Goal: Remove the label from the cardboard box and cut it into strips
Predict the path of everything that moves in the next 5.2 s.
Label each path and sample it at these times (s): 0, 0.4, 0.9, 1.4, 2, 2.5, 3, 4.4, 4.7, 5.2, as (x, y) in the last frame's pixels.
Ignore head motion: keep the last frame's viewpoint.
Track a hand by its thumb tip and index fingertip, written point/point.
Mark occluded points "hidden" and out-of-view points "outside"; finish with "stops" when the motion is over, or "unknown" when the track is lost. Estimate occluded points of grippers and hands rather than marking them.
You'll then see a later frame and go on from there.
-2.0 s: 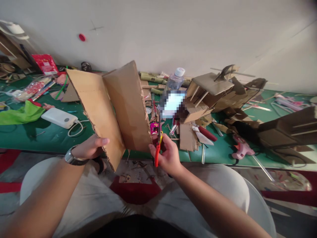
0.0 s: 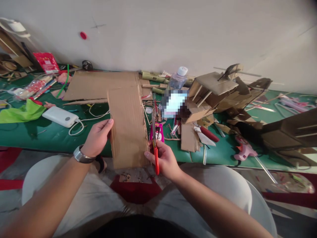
red-handled scissors: (155, 147) (161, 144) (164, 144) (165, 143) (173, 137) (153, 156) (150, 158) (158, 147) (154, 153) (153, 155)
rectangular corrugated cardboard panel: (128, 128) (133, 135) (134, 134) (135, 144) (140, 129) (117, 109) (116, 109) (111, 103) (113, 106) (120, 109)
left hand: (116, 121)/(116, 126) (120, 126)/(116, 134) (125, 130)/(126, 134) (129, 140)/(129, 144) (131, 141)/(133, 142) (114, 121)/(115, 121) (114, 122)/(115, 121) (111, 123)/(113, 122) (113, 123)/(115, 122) (119, 130)/(120, 127)
right hand: (142, 154)/(148, 149) (147, 147)/(152, 145) (150, 144)/(153, 143) (151, 142)/(157, 146) (160, 135)/(160, 134) (144, 154)/(142, 153) (141, 157)/(138, 160) (153, 149)/(148, 141) (148, 156)/(143, 149) (144, 154)/(147, 154)

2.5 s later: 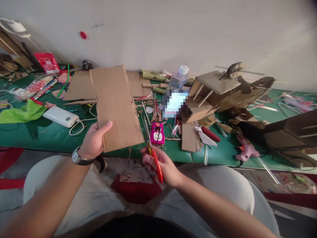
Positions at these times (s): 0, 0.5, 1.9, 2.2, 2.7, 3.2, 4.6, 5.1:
red-handled scissors: (154, 156) (150, 158) (159, 148) (154, 154) (154, 155) (154, 153) hidden (161, 152)
rectangular corrugated cardboard panel: (117, 109) (116, 109) (111, 103) (113, 106) (120, 109) (121, 110) (136, 123) (126, 113)
left hand: (114, 121)/(115, 121) (114, 122)/(115, 121) (111, 124)/(113, 122) (113, 124)/(115, 122) (119, 130)/(120, 127) (120, 131)/(121, 128) (134, 148)/(140, 138) (126, 136)/(130, 131)
right hand: (144, 154)/(142, 153) (141, 157)/(139, 160) (153, 149)/(148, 142) (148, 156)/(144, 149) (144, 154)/(147, 154) (143, 155)/(148, 155) unknown

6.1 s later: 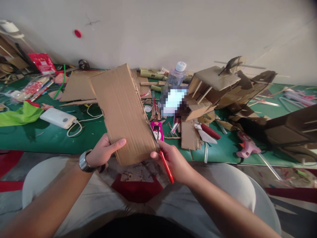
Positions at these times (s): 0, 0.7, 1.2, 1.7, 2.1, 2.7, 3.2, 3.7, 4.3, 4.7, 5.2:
rectangular corrugated cardboard panel: (125, 116) (128, 118) (125, 131) (125, 130) (128, 133) (131, 137) (133, 139) (134, 152) (135, 155) (128, 146) (134, 150)
left hand: (126, 140)/(131, 133) (125, 142)/(132, 136) (121, 134)/(126, 131) (121, 134)/(126, 130) (125, 139)/(131, 133) (126, 141)/(132, 132) (129, 143)/(135, 135) (125, 137)/(129, 129) (127, 138)/(131, 131) (121, 133)/(125, 129) (128, 142)/(132, 134)
right hand: (148, 151)/(158, 156) (149, 152)/(158, 156) (147, 157)/(153, 160) (150, 155)/(158, 161) (150, 155)/(157, 160) (152, 153)/(158, 160) (153, 152)/(158, 160) (148, 155)/(154, 160) (149, 150)/(160, 157) (143, 158)/(149, 151) (144, 152)/(157, 156)

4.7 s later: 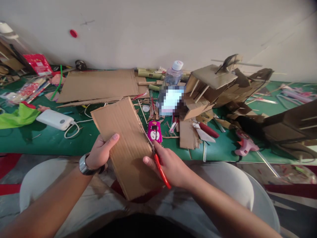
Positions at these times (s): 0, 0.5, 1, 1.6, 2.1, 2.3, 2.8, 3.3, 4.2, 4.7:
rectangular corrugated cardboard panel: (126, 147) (132, 151) (121, 140) (121, 141) (117, 137) (117, 138) (122, 142) (129, 149) (130, 146) (133, 153)
left hand: (118, 134)/(123, 130) (125, 142)/(130, 135) (112, 129)/(116, 127) (113, 129)/(116, 127) (108, 126)/(111, 124) (110, 128)/(113, 126) (112, 130)/(117, 128) (123, 140)/(126, 135) (120, 134)/(124, 131) (123, 138)/(126, 130)
right hand: (141, 158)/(147, 151) (142, 153)/(155, 156) (142, 159)/(151, 157) (141, 156)/(154, 160) (142, 158)/(151, 155) (143, 155)/(152, 152) (142, 156)/(157, 159) (143, 153)/(158, 159) (143, 159)/(152, 159) (144, 158)/(153, 159)

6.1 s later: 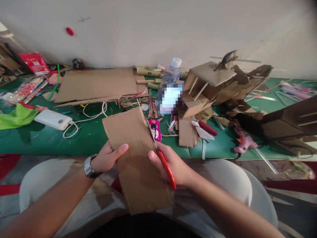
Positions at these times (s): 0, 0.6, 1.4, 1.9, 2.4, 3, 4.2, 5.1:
red-handled scissors: (159, 152) (162, 147) (169, 141) (210, 131) (196, 124) (156, 149) stops
rectangular corrugated cardboard panel: (138, 160) (141, 164) (120, 134) (154, 182) (145, 155) (119, 116) (127, 131) (127, 134)
left hand: (126, 144)/(131, 132) (131, 149)/(138, 140) (103, 121)/(106, 118) (83, 125)/(124, 134) (125, 144)/(127, 152) (114, 128)/(112, 118) (127, 141)/(127, 128) (129, 142)/(129, 130)
right hand: (145, 153)/(154, 160) (148, 147)/(158, 155) (151, 149)/(153, 142) (186, 136)/(187, 135) (180, 120)/(178, 126) (144, 153)/(150, 155) (146, 151)/(148, 155) (147, 148)/(159, 158)

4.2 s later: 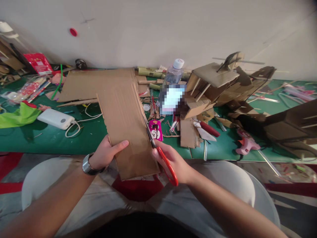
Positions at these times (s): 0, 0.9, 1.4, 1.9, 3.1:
rectangular corrugated cardboard panel: (129, 131) (129, 134) (131, 137) (132, 139) (134, 142)
left hand: (129, 141)/(128, 128) (131, 142)/(131, 130) (133, 145)/(133, 133) (136, 151)/(138, 138) (139, 157)/(143, 144)
right hand: (148, 151)/(150, 155) (149, 148)/(161, 158) (149, 151)/(157, 157) (150, 150)/(159, 158) (148, 149)/(156, 155)

